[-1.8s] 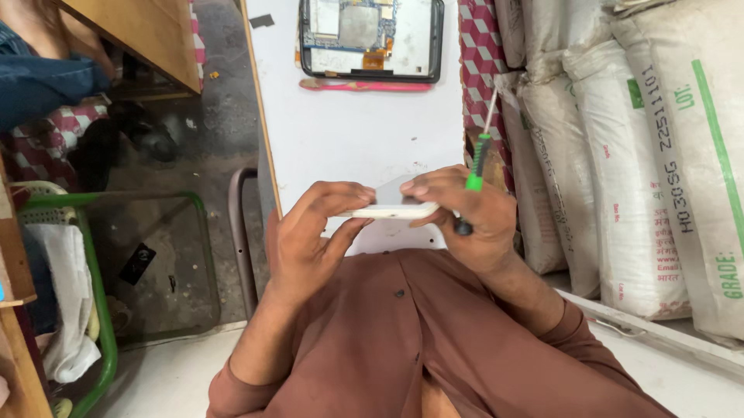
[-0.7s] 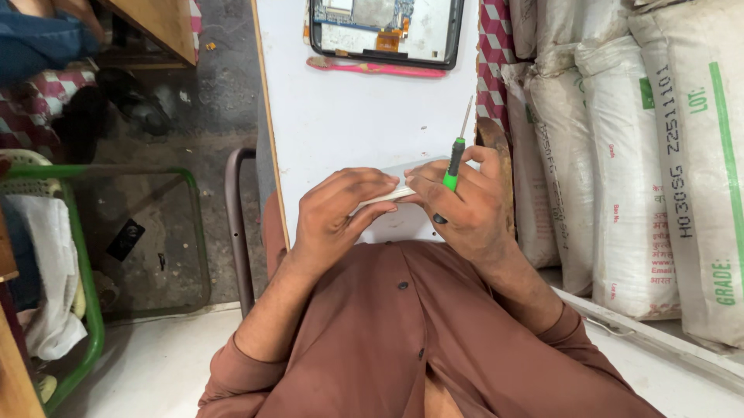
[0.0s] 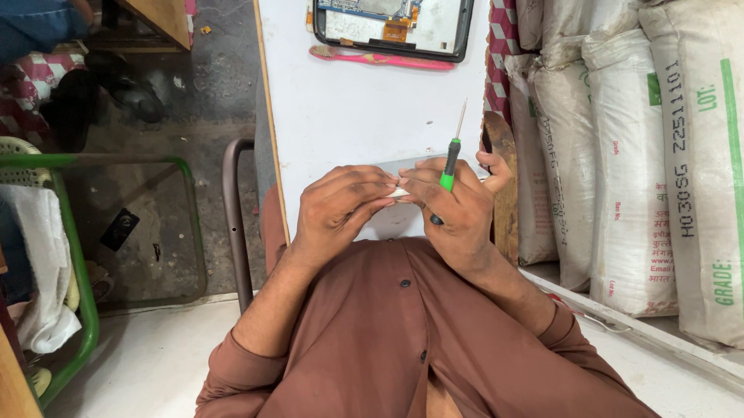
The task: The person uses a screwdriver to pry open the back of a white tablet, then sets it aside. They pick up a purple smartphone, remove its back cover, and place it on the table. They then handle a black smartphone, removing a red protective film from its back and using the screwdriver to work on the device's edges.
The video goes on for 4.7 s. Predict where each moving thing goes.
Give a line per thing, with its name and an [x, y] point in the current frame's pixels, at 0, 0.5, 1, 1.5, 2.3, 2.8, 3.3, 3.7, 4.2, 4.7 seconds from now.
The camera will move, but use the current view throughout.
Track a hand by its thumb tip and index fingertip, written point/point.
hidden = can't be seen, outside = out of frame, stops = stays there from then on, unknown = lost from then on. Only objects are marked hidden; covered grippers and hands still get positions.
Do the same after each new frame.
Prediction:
white tablet: [401, 182] [408, 180] [420, 177] [414, 170] [424, 182] [427, 193] [422, 198] [419, 194] [418, 186] [408, 185]
green and black screwdriver: [451, 161] [483, 155] [494, 146] [490, 144] [505, 148] [514, 163] [519, 164] [518, 174] [505, 188] [514, 170]
left hand: [394, 201]/[390, 189] [395, 204]/[389, 188] [403, 199]/[407, 182] [404, 200]/[423, 172] [414, 197]/[422, 182] [414, 209]/[418, 193] [400, 208]/[404, 198] [394, 210]/[400, 200] [396, 201]/[399, 195] [375, 195]/[381, 189]
right hand: [413, 184]/[404, 180] [420, 197]/[432, 182] [431, 194]/[446, 172] [432, 195]/[441, 175] [448, 203]/[456, 179] [450, 210]/[458, 198] [444, 230]/[460, 209] [441, 219]/[452, 215] [425, 234]/[439, 225] [427, 226]/[447, 208]

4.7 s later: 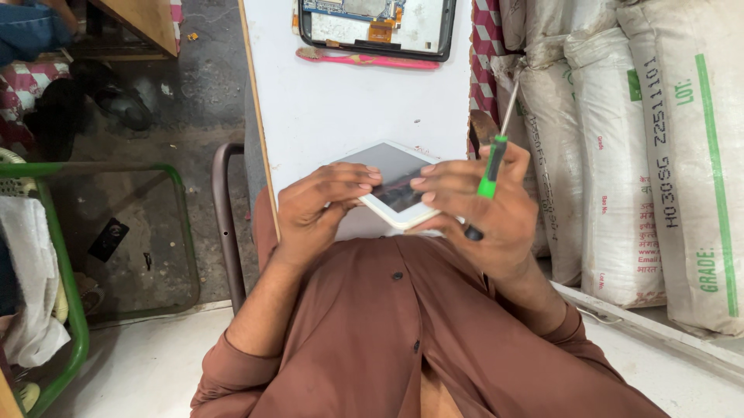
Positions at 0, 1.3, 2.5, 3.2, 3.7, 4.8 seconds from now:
white tablet: [394, 182] [375, 182] [372, 183] [375, 184] [386, 189] [383, 188]
green and black screwdriver: [494, 163] [460, 167] [458, 166] [458, 158] [458, 158] [468, 172]
left hand: [363, 194]/[368, 187] [386, 225]/[382, 210] [383, 237]/[373, 213] [376, 228]/[367, 219] [378, 236]/[365, 223] [391, 237]/[377, 221]
right hand: [414, 221]/[431, 202] [404, 227]/[409, 208] [404, 229]/[411, 205] [410, 227]/[417, 203] [435, 233]/[422, 208] [406, 224]/[413, 214]

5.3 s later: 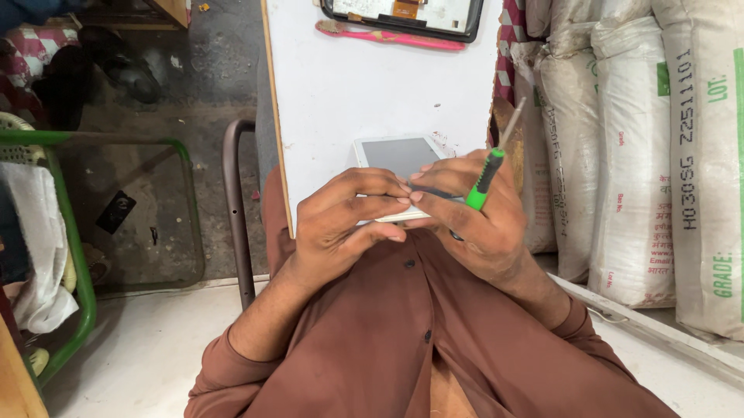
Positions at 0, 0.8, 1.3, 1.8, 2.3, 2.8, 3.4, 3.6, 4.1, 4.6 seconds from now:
white tablet: [407, 172] [412, 173] [414, 178] [452, 166] [415, 166] [411, 176] [409, 176] [408, 174] [423, 176] [428, 175]
green and black screwdriver: [488, 174] [498, 183] [504, 146] [481, 154] [502, 131] [487, 149] [474, 155] [473, 154] [517, 139] [519, 140]
left hand: [406, 240]/[406, 202] [408, 221]/[403, 209] [376, 200]/[378, 189] [387, 203]/[402, 177] [357, 183]/[364, 166] [393, 198]/[393, 179] [396, 196]/[395, 188] [396, 195]/[391, 184] [402, 201]/[401, 181] [415, 194]/[415, 178]
right hand: [406, 213]/[413, 193] [430, 202]/[417, 198] [434, 220]/[446, 180] [410, 199]/[425, 179] [429, 178]/[443, 161] [416, 196]/[430, 177] [420, 183]/[419, 176] [418, 183]/[420, 177] [443, 192]/[458, 172] [444, 193]/[460, 175]

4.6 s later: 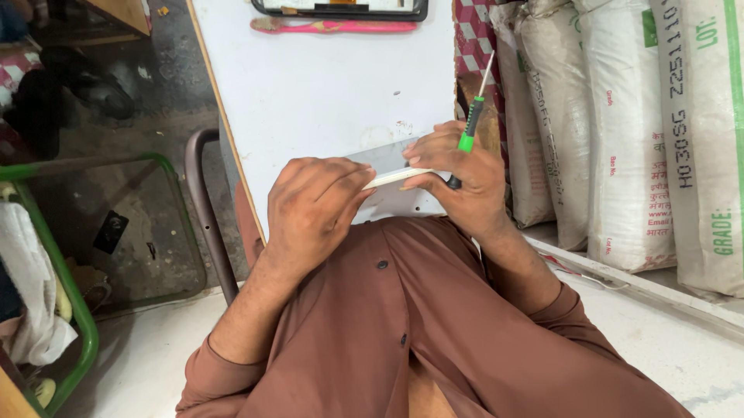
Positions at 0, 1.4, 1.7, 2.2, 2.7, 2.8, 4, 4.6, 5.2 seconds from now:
white tablet: [384, 168] [375, 160] [357, 144] [345, 138] [361, 134] [359, 135] [345, 158] [281, 148] [238, 131]
green and black screwdriver: [472, 121] [480, 98] [441, 85] [424, 96] [458, 68] [453, 69] [436, 107] [380, 139] [424, 144]
left hand: [372, 189]/[368, 173] [347, 179]/[344, 165] [311, 133]/[339, 134] [351, 144]/[378, 171] [327, 141]/[343, 122] [330, 139]/[342, 123] [323, 168]/[328, 143] [221, 131]/[279, 133] [233, 63]/[250, 103]
right hand: [404, 184]/[416, 164] [415, 140]/[429, 118] [446, 128]/[418, 87] [396, 114]/[397, 82] [394, 117]/[406, 89] [393, 116]/[405, 89] [370, 162]/[387, 139] [334, 179]/[330, 152] [352, 223]/[362, 164]

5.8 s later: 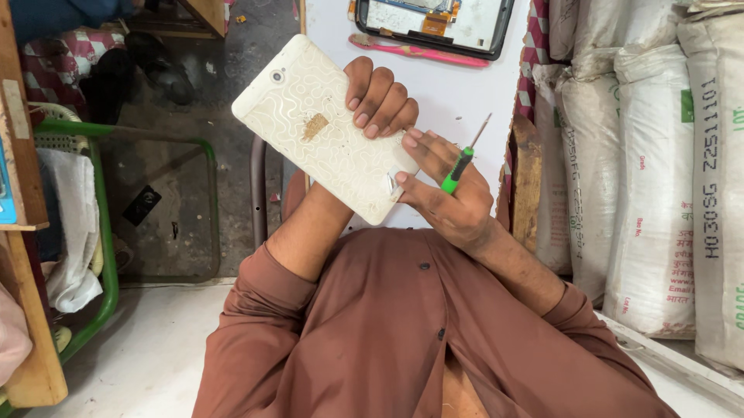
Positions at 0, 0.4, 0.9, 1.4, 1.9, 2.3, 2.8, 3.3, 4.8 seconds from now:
white tablet: [325, 130] [328, 127] [325, 127] [323, 131] [326, 130] [374, 149] [396, 149] [399, 132] [416, 139]
green and black screwdriver: [462, 165] [450, 167] [455, 170] [433, 178] [430, 179] [464, 209] [501, 157] [507, 128] [517, 143]
left hand: [350, 66]/[346, 106] [353, 66]/[351, 103] [347, 68]/[349, 106] [353, 70]/[351, 109] [350, 63]/[355, 110] [339, 107]/[368, 99] [337, 141]/[344, 119] [345, 157]/[339, 123] [368, 148]/[359, 125]
right hand: [389, 199]/[397, 172] [392, 193]/[393, 180] [391, 211]/[393, 181] [402, 190]/[382, 186] [397, 192]/[381, 187] [423, 193]/[419, 194] [475, 152]/[450, 155] [479, 163]/[462, 127] [466, 141]/[494, 125]

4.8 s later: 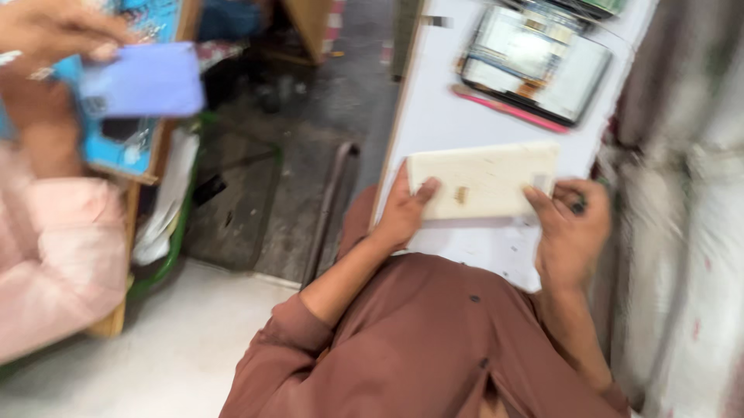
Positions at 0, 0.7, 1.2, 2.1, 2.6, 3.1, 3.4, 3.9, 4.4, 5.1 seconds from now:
white tablet: [482, 181] [519, 164] [629, 110] [543, 74] [540, 66] [546, 63] [547, 56] [551, 64] stops
green and black screwdriver: [578, 204] [602, 189] outside [655, 130] [632, 85] [612, 91] [617, 83] [651, 108] [545, 191] [556, 182]
purple smartphone: [142, 80] [142, 80] [203, 140] [404, 140] [410, 140] [406, 139] [399, 137] [393, 114] [444, 134] [494, 147]
left hand: [435, 180]/[431, 160] [337, 166]/[320, 108] [224, 157]/[218, 137] [376, 127]/[433, 112] [376, 121]/[434, 107] [377, 129]/[432, 104] [366, 124]/[430, 100] [361, 107]/[427, 83] [442, 141]/[446, 84] [464, 154]/[464, 117]
right hand: [530, 193]/[559, 185] [564, 180]/[586, 182] [693, 142]/[733, 158] [582, 131]/[587, 146] [577, 134]/[576, 111] [548, 124]/[556, 103] [561, 118]/[562, 98] [562, 123]/[575, 105] [471, 232]/[490, 195] [507, 209]/[518, 201]

